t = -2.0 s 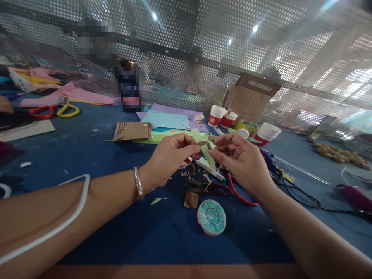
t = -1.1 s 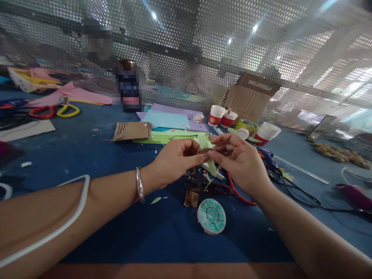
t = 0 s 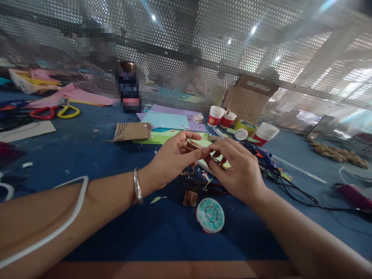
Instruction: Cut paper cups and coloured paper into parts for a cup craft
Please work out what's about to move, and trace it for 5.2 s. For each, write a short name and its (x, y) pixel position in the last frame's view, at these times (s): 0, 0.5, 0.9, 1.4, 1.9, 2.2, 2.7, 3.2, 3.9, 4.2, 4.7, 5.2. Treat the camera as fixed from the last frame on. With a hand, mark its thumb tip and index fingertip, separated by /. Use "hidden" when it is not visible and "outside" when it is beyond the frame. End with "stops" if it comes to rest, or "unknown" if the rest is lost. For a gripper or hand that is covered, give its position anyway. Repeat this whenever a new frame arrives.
light green paper strap: (199, 146) (202, 154) (208, 148) (207, 149) (197, 158) (197, 162) (195, 161) (194, 156) (194, 148) (191, 143) (193, 151) (195, 161)
cup base with teal dial: (210, 215) (210, 215) (210, 215) (210, 215) (210, 215) (210, 215) (210, 215) (210, 215) (210, 215) (210, 215) (210, 204) (211, 164)
small white and red cup piece: hidden hidden (185, 155) (185, 154) (194, 153) (199, 167) (201, 155) (200, 154) (198, 145) (195, 141) (197, 148) hidden
left hand: (212, 148)/(202, 139) (211, 163)/(209, 136) (193, 165)/(196, 146) (187, 165)/(187, 149) (198, 173)/(206, 154) (202, 179)/(209, 160) (204, 171)/(209, 151) (203, 165)/(208, 149) (204, 160)/(203, 140) (200, 149)/(199, 139) (204, 162)/(202, 143) (211, 180)/(212, 156)
right hand: (211, 156)/(207, 155) (209, 164)/(201, 149) (210, 159)/(210, 145) (209, 159)/(208, 146) (203, 169)/(201, 156) (204, 171)/(201, 160) (209, 164)/(208, 152) (213, 163)/(207, 149) (216, 155)/(216, 144) (203, 222)/(197, 199) (209, 221)/(195, 194) (211, 173)/(206, 150)

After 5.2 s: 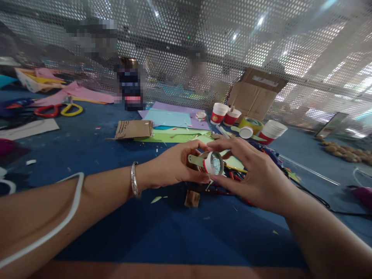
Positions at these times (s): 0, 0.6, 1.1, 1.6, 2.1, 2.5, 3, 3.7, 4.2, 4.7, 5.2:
cup base with teal dial: (213, 164) (214, 165) (213, 170) (212, 171) (213, 172) (210, 168) (212, 168) (213, 171) stops
left hand: (214, 181)/(215, 155) (213, 182)/(212, 157) (212, 188)/(212, 165) (214, 189)/(210, 168) (213, 185)/(212, 170) (219, 169)/(212, 165) (213, 182)/(215, 166) (208, 187)/(214, 168) (208, 193)/(215, 172) (207, 194)/(215, 174) (209, 184)/(214, 174)
right hand: (213, 173)/(208, 149) (216, 174)/(206, 151) (218, 182)/(206, 157) (217, 182)/(204, 159) (214, 181)/(202, 162) (215, 180)/(203, 158) (217, 180)/(205, 161) (221, 183)/(207, 164) stops

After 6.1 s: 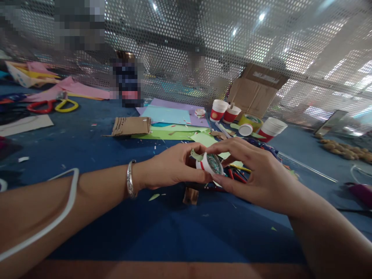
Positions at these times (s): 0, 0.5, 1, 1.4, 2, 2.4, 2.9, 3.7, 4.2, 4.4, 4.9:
light green paper strap: (196, 156) (198, 157) (198, 160) (197, 154) (197, 151) (198, 151) (198, 151) (198, 149) (200, 141) (194, 134) (188, 129)
cup base with teal dial: (213, 164) (213, 164) (213, 167) (213, 161) (211, 162) (212, 163) (213, 164) (208, 158) (210, 153) (205, 145) (201, 137)
left hand: (217, 180)/(213, 164) (218, 184)/(212, 160) (219, 186)/(211, 165) (214, 180)/(215, 157) (214, 173)/(217, 161) (212, 177)/(216, 162) (211, 161)/(214, 163) (210, 167)/(213, 150) (215, 164)/(212, 153) (210, 147)/(211, 142) (203, 139)/(200, 139)
right hand: (217, 176)/(207, 154) (215, 174)/(206, 155) (214, 175)/(205, 157) (213, 172)/(208, 157) (214, 174)/(207, 158) (214, 176)/(207, 160) (213, 178)/(209, 155) (216, 165)/(214, 151) (216, 160)/(215, 147) (216, 158)/(215, 142) (218, 151)/(216, 158)

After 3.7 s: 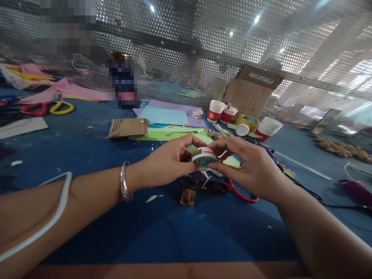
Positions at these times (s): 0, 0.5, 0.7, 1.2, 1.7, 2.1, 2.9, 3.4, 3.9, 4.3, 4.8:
light green paper strap: (194, 150) (196, 142) (190, 135) (184, 130) (184, 131) (187, 131) (205, 149) (205, 152) (199, 135) (206, 139) (213, 150)
cup base with teal dial: (205, 159) (206, 154) (201, 146) (197, 138) (197, 138) (198, 139) (195, 137) (196, 139) (204, 147) (205, 153) (211, 169)
left hand: (206, 168)/(209, 151) (211, 165)/(208, 154) (206, 148)/(207, 143) (199, 140)/(197, 140) (198, 141)/(197, 139) (201, 146)/(199, 139) (197, 141)/(194, 141) (205, 145)/(202, 143) (207, 154)/(202, 153) (207, 162)/(203, 163) (214, 176)/(212, 171)
right hand: (212, 165)/(210, 151) (212, 161)/(211, 148) (212, 159)/(211, 143) (214, 152)/(212, 159) (212, 151)/(213, 155) (213, 148)/(214, 154) (210, 151)/(210, 149) (208, 152)/(210, 147) (209, 161)/(204, 156) (217, 152)/(213, 142) (216, 146)/(214, 151)

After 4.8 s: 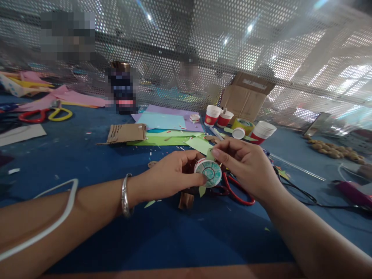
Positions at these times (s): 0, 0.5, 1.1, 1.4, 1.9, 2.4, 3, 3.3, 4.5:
light green paper strap: (210, 155) (200, 167) (199, 158) (201, 160) (184, 144) (186, 144) (197, 164) (198, 164) (184, 140)
cup base with teal dial: (208, 173) (196, 150) (190, 143) (191, 145) (195, 152) (197, 152) (189, 147) stops
plain white cup base: (238, 133) (238, 133) (238, 133) (238, 133) (238, 133) (238, 133) (238, 133) (238, 132) (227, 131)
left hand: (210, 180)/(209, 175) (202, 154)/(195, 155) (196, 147)/(189, 148) (197, 149)/(189, 149) (206, 155)/(198, 153) (203, 149)/(201, 155) (197, 150)/(192, 148) (198, 151)/(193, 149) (201, 151)/(195, 147)
right hand: (213, 151)/(211, 156) (212, 150)/(212, 159) (203, 160)/(209, 172) (202, 159)/(209, 172) (202, 165)/(204, 147) (201, 165)/(204, 146) (241, 129)/(242, 127) (237, 132)/(239, 132) (203, 158)/(202, 140)

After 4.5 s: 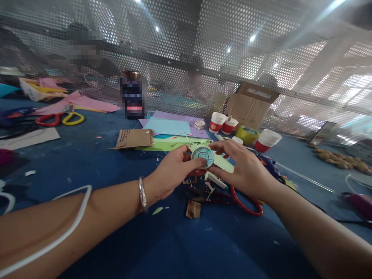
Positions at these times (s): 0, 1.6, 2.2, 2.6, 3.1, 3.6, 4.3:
cup base with teal dial: (202, 157) (243, 136) stops
paper cup watch with pink dial: (200, 124) (200, 124) (200, 124) (199, 123) (198, 122) (198, 144) (195, 138)
left hand: (211, 159)/(204, 154) (189, 139)/(188, 139) (192, 143)/(192, 143) (195, 146)/(195, 145) (191, 141)/(189, 138) (204, 142)/(201, 142) (200, 139)/(196, 141)
right hand: (212, 165)/(211, 148) (237, 139)/(241, 134) (213, 129)/(214, 128) unknown

